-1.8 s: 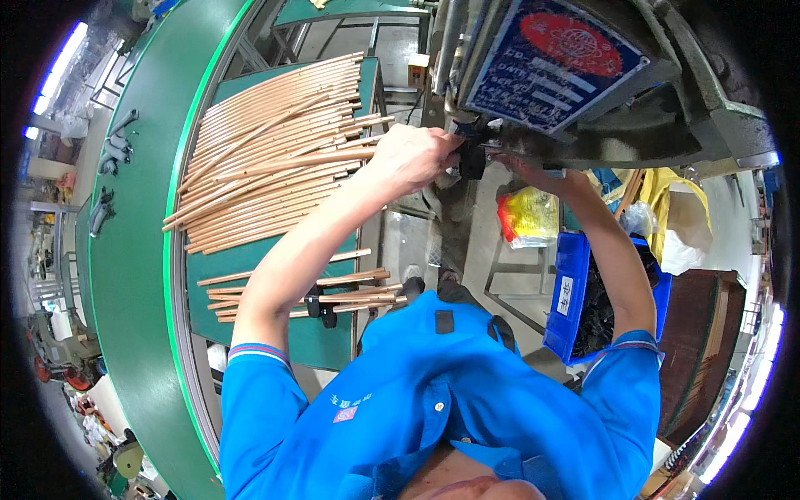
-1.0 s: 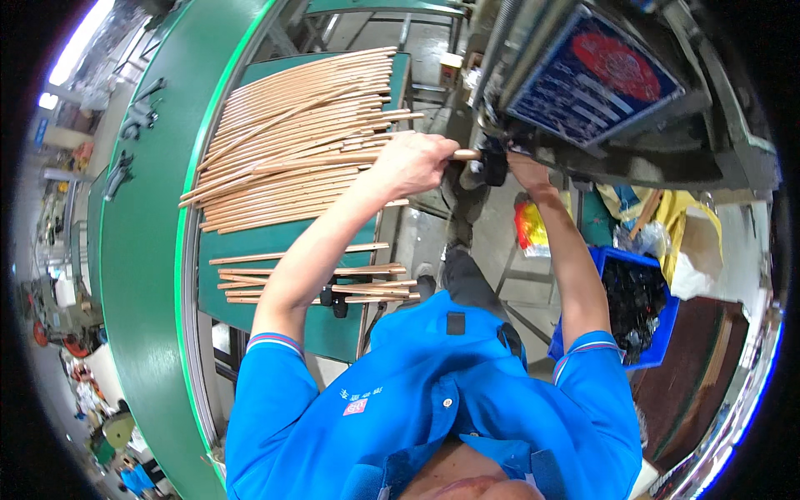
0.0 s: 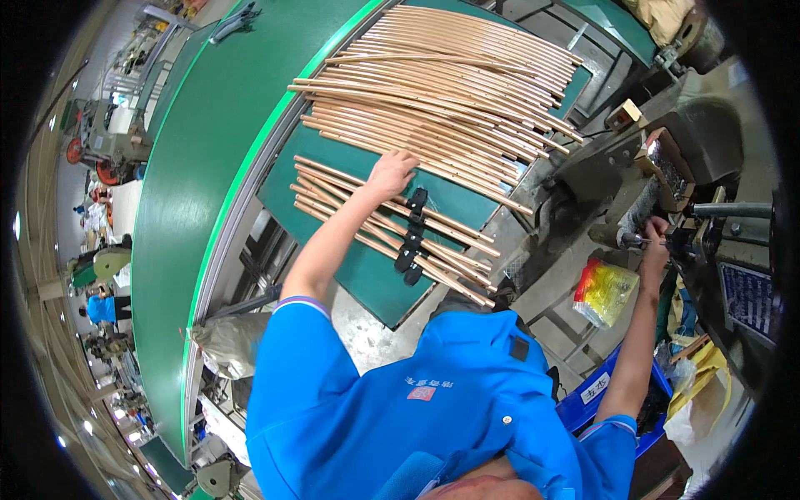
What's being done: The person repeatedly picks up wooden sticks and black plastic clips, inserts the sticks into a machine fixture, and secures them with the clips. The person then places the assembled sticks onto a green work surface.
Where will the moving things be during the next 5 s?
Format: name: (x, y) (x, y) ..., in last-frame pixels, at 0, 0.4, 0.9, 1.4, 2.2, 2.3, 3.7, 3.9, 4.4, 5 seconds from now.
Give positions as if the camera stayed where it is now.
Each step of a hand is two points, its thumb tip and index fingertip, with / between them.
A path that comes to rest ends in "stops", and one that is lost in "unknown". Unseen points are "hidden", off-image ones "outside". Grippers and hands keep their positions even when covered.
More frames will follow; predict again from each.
wooden stick: (419, 165) (425, 184) (524, 300) (571, 331) (561, 304) (561, 303) (518, 266) (517, 272) (553, 278) (597, 183)
black plastic clip: hidden hidden hidden (625, 415) (656, 371) (656, 366) (610, 328) (597, 355) (576, 305) (627, 230)
left hand: (410, 180)/(416, 173) (417, 180)/(424, 173) (513, 298)/(524, 289) (566, 335)/(568, 326) (557, 310)/(568, 298) (557, 309)/(568, 298) (545, 292)/(538, 276) (539, 304)/(529, 287) (563, 296)/(564, 282) (623, 224)/(633, 215)
right hand: (652, 228)/(651, 221) (651, 250)/(644, 236) (640, 351)/(644, 344) (624, 413)/(631, 414) (666, 377)/(668, 369) (665, 370)/(668, 363) (614, 324)/(606, 320) (594, 358)/(593, 352) (573, 311)/(579, 299) (651, 266)/(661, 247)

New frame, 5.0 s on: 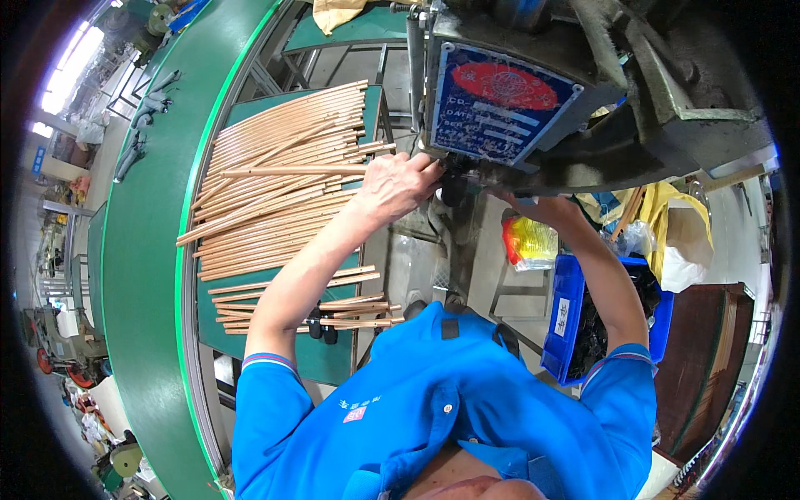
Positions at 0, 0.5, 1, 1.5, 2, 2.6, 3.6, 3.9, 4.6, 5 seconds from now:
wooden stick: (394, 171) (404, 181) (384, 184) (346, 194) (303, 290) hidden hidden hidden hidden hidden
black plastic clip: (455, 182) (458, 190) (461, 186) (475, 184) (324, 292) hidden hidden hidden hidden hidden
wooden stick: hidden hidden hidden hidden hidden hidden (445, 285) (435, 280) (409, 270) (391, 209)
black plastic clip: hidden hidden hidden hidden hidden hidden (603, 305) (558, 284) (465, 280) (449, 213)
left hand: (433, 183)/(436, 170) (437, 191)/(442, 174) (409, 193)/(419, 178) (419, 193)/(421, 187) (296, 290)/(300, 277) (269, 267)/(274, 256) (448, 293)/(450, 282) (439, 289)/(442, 275) (440, 280)/(442, 264) (427, 219)/(431, 195)
right hand: (500, 191)/(496, 170) (491, 191)/(487, 165) (480, 177)/(485, 174) (488, 166)/(493, 159) (503, 159)/(504, 154) (457, 176)/(451, 173) (602, 307)/(606, 303) (557, 289)/(555, 279) (468, 287)/(466, 285) (488, 224)/(485, 201)

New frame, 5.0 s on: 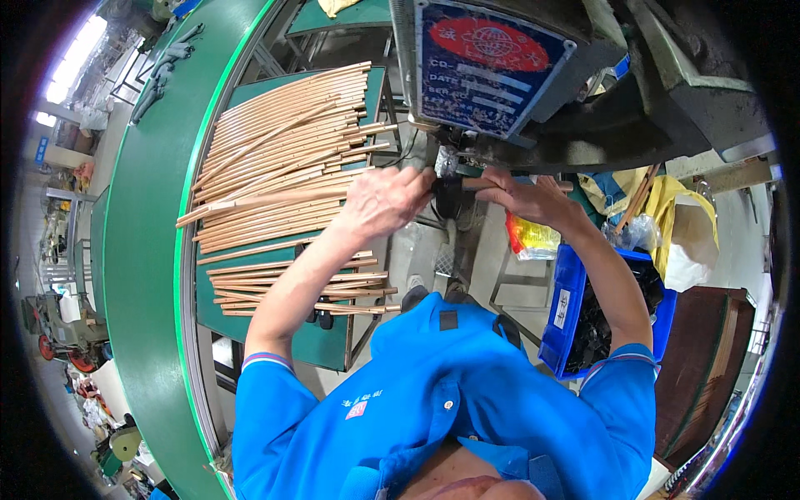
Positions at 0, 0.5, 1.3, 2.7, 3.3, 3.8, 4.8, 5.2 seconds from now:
wooden stick: (388, 190) (396, 151) (384, 163) (302, 273) (302, 273) hidden hidden hidden
black plastic clip: (448, 195) (458, 167) (467, 172) (321, 274) (321, 274) hidden hidden hidden
wooden stick: hidden hidden hidden (268, 243) (278, 244) (393, 280) (440, 247) (408, 247)
black plastic clip: hidden hidden hidden hidden hidden hidden (589, 260) (545, 245)
left hand: (423, 201)/(428, 176) (436, 167)/(424, 157) (423, 174)/(433, 143) (288, 271)/(293, 258) (272, 246)/(276, 239) (374, 285)/(393, 269) (437, 257)/(438, 246) (424, 257)/(415, 247)
right hand: (488, 208)/(485, 185) (508, 185)/(503, 153) (499, 177)/(503, 157) (505, 145)/(506, 145) (460, 155)/(462, 155) (453, 153)/(455, 154) (595, 260)/(598, 244) (542, 242)/(539, 232)

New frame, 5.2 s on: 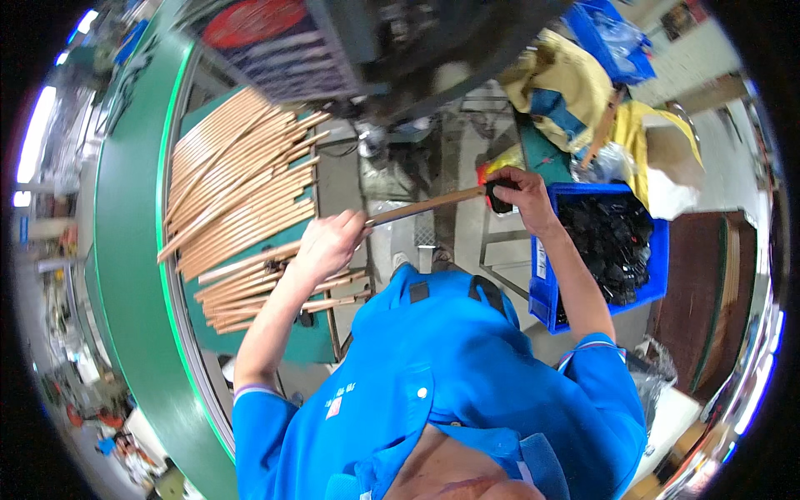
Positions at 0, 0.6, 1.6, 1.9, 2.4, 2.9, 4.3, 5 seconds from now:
wooden stick: (350, 227) (332, 219) (285, 161) (313, 157) (287, 179) (274, 276) hidden hidden
black plastic clip: (500, 195) (395, 215) (383, 141) (399, 138) (401, 144) (292, 264) hidden hidden
wooden stick: hidden hidden hidden hidden hidden hidden (380, 234) (346, 237)
left hand: (370, 233)/(360, 225) (373, 221)/(372, 199) (298, 167)/(303, 129) (350, 151)/(334, 146) (355, 164)/(346, 159) (274, 276)/(275, 265) (381, 243)/(395, 218) (357, 245)/(356, 231)
right hand: (493, 192)/(489, 182) (393, 217)/(380, 188) (458, 157)/(453, 138) (421, 119)/(426, 109) (430, 109)/(433, 97) (446, 109)/(445, 98) (583, 219)/(590, 213) (497, 202)/(493, 192)

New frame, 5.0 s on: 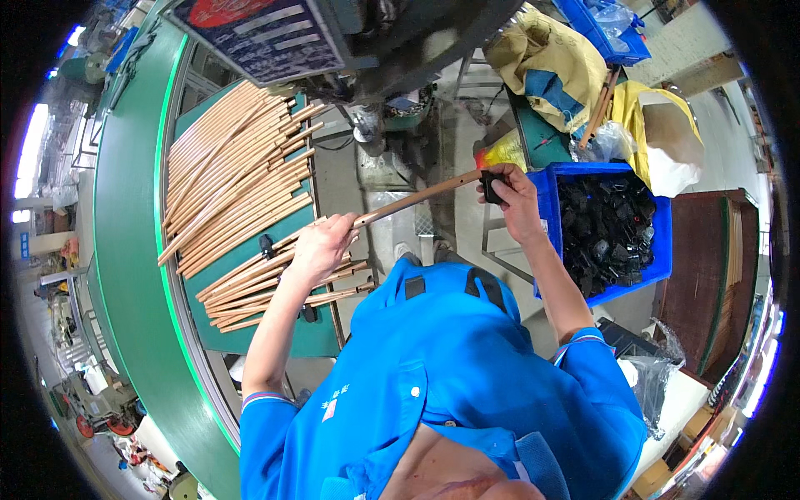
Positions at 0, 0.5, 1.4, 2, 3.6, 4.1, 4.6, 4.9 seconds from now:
wooden stick: (344, 226) (318, 231) (320, 128) (322, 129) (329, 131) (327, 132) stops
black plastic clip: (492, 187) (463, 198) (384, 124) (383, 122) (394, 124) (391, 130) stops
left hand: (355, 234)/(354, 219) (353, 233)/(336, 230) (353, 126)/(345, 120) (356, 125)/(351, 119) (359, 125)/(354, 119) (353, 130)/(348, 129) (351, 128)/(349, 129) (355, 128)/(353, 123)
right hand: (496, 183)/(491, 173) (453, 201)/(447, 186) (412, 130)/(399, 109) (414, 117)/(405, 97) (457, 96)/(430, 102) (452, 90)/(420, 93) (420, 119)/(401, 100) (443, 100)/(415, 105)

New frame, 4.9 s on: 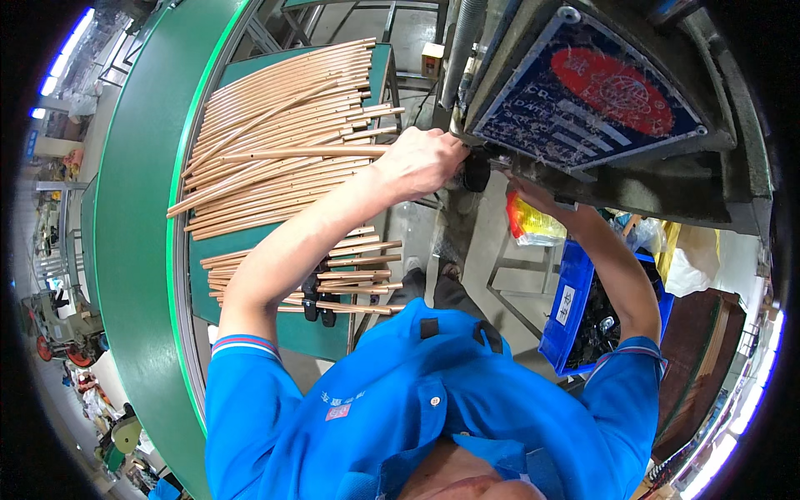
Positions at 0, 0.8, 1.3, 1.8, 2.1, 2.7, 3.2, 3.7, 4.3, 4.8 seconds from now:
wooden stick: (410, 151) (385, 153) (375, 153) (304, 277) (306, 274) hidden hidden hidden hidden hidden
black plastic clip: (475, 171) (480, 164) (493, 158) (342, 277) (333, 278) hidden hidden hidden hidden hidden
wooden stick: hidden hidden hidden hidden hidden (275, 216) (409, 278) (460, 276) (431, 268) (392, 260)
black plastic clip: hidden hidden hidden hidden hidden hidden hidden (614, 284) (560, 252) (517, 291)
left hand: (456, 163)/(453, 157) (396, 178)/(402, 151) (446, 168)/(437, 161) (317, 274)/(314, 266) (288, 243)/(289, 233) (271, 225)/(278, 210) (405, 282)/(414, 264) (461, 284)/(468, 267) (438, 278)/(441, 258) (439, 276)/(423, 266)
right hand: (534, 161)/(508, 155) (513, 178)/(510, 166) (505, 137)/(511, 130) (516, 128)/(516, 127) (523, 134)/(520, 130) (472, 155)/(466, 161) (619, 286)/(620, 288) (606, 287)/(616, 282) (561, 249)/(561, 228) (510, 290)/(504, 279)

